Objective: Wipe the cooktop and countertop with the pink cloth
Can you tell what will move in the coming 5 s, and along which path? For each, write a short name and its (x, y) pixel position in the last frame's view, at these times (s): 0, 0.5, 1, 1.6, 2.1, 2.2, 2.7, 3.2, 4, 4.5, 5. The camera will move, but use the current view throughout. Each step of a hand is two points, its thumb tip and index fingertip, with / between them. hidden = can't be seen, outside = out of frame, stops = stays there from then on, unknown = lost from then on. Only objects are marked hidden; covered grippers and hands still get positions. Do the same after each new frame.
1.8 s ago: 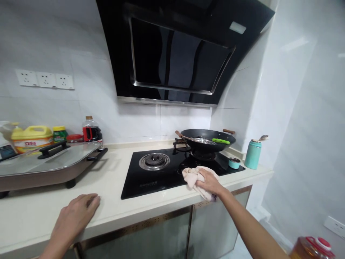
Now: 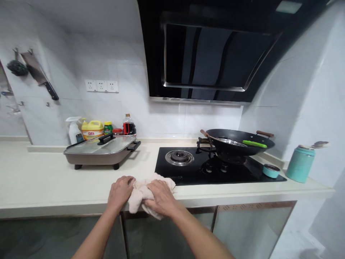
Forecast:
pink cloth: (148, 194) (189, 173) (188, 170) (159, 175) (160, 193) (175, 188) (241, 183) (199, 184) (168, 195) (200, 197) (193, 199)
left hand: (133, 180)/(134, 182) (133, 181)/(135, 183) (135, 182)/(136, 182) (133, 181)/(135, 182) (132, 178)/(133, 180) (132, 178)/(132, 180) (134, 179)/(133, 179) (135, 180)/(134, 181) (150, 180)/(151, 174) (218, 216)/(211, 190) (203, 208)/(197, 189)
right hand: (144, 203)/(145, 193) (190, 170)/(186, 161) (183, 168)/(183, 166) (153, 178)/(153, 174) (161, 197)/(162, 191) (177, 192)/(178, 188) (244, 181)/(244, 176) (201, 188)/(203, 183) (210, 174)/(208, 177) (215, 178)/(214, 181) (217, 177)/(216, 181)

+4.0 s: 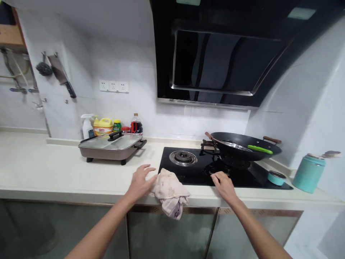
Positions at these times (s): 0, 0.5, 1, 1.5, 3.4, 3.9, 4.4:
pink cloth: (170, 192) (202, 197) (195, 198) (126, 192) (115, 185) (141, 170) (159, 154)
left hand: (154, 176)/(155, 171) (218, 217)/(213, 191) (204, 208)/(199, 188) (129, 185)/(125, 175) (125, 179)/(122, 170) (147, 166)/(145, 159) (165, 150)/(161, 149)
right hand: (213, 176)/(210, 179) (217, 180)/(216, 183) stops

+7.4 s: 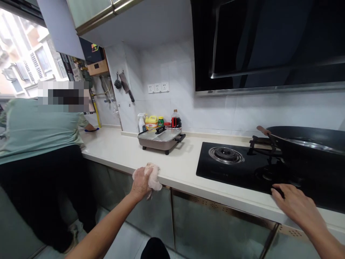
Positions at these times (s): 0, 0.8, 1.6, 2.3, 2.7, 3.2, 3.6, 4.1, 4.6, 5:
pink cloth: (149, 178) (211, 197) (210, 197) (143, 177) (155, 178) (184, 181) (202, 170) (222, 173) (247, 198) (206, 189)
left hand: (154, 182)/(153, 169) (228, 218)/(222, 188) (215, 210)/(219, 197) (146, 185)/(149, 170) (159, 185)/(161, 171) (187, 173)/(180, 158) (209, 163)/(206, 157) (239, 168)/(230, 160) (271, 208)/(264, 191) (218, 183)/(215, 173)

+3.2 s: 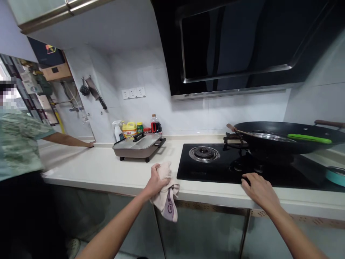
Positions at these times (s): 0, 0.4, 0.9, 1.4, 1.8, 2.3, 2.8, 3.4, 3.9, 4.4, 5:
pink cloth: (166, 189) (184, 174) (202, 174) (224, 194) (188, 193) (188, 195) (231, 199) (167, 198) (155, 197) (204, 201) (172, 200)
left hand: (168, 180)/(160, 166) (190, 165)/(187, 160) (215, 167)/(208, 160) (243, 199)/(237, 184) (198, 185)/(195, 175) (199, 191)/(192, 180) (251, 218)/(237, 190) (175, 199)/(170, 183) (160, 190)/(154, 181) (215, 207)/(205, 187) (179, 201)/(173, 185)

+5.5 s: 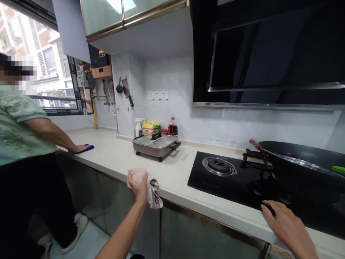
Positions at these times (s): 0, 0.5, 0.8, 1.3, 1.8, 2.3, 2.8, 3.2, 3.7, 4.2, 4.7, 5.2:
pink cloth: (146, 187) (142, 183) (167, 192) (219, 219) (169, 200) (201, 213) (239, 222) (236, 223) (216, 212) (264, 231) outside (215, 211)
left hand: (146, 174)/(132, 174) (141, 171)/(130, 178) (165, 181)/(163, 183) (214, 199)/(225, 202) (166, 185)/(168, 184) (196, 194)/(204, 197) (234, 208)/(247, 219) (228, 209)/(240, 218) (199, 201)/(196, 201) (189, 183)/(187, 185) (192, 183)/(188, 183) (189, 181)/(187, 183)
right hand: (264, 207)/(263, 203) (264, 205)/(261, 201) (264, 205)/(261, 201) (265, 205)/(261, 200) (265, 204)/(261, 200) (265, 204)/(261, 200) (238, 238)/(230, 221) (237, 240)/(226, 214) (208, 208)/(205, 200) (266, 235)/(253, 224) (313, 258)/(319, 238) (204, 208)/(201, 198)

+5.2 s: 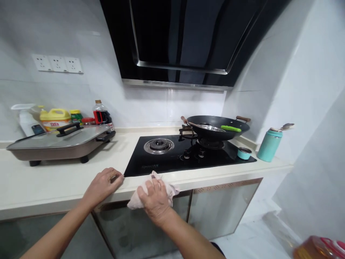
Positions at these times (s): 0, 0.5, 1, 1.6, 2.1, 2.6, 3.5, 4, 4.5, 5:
pink cloth: (155, 192) (196, 184) (251, 179) (194, 188) (143, 186) (144, 176) (144, 176) (144, 176) (142, 177) (164, 163)
left hand: (124, 176)/(122, 179) (124, 176)/(122, 180) (123, 176)/(122, 179) (123, 176)/(123, 178) (119, 173)/(119, 177) (122, 172)/(122, 172) (124, 173)/(121, 175) (123, 173)/(121, 175) (120, 170)/(120, 174) (115, 169)/(115, 175)
right hand: (143, 195)/(139, 187) (196, 191)/(190, 180) (247, 182)/(246, 169) (185, 192)/(181, 180) (133, 185)/(135, 169) (172, 153)/(167, 151) (173, 152)/(167, 150) (171, 151)/(167, 150) (149, 154)/(149, 156) (149, 161)/(152, 156)

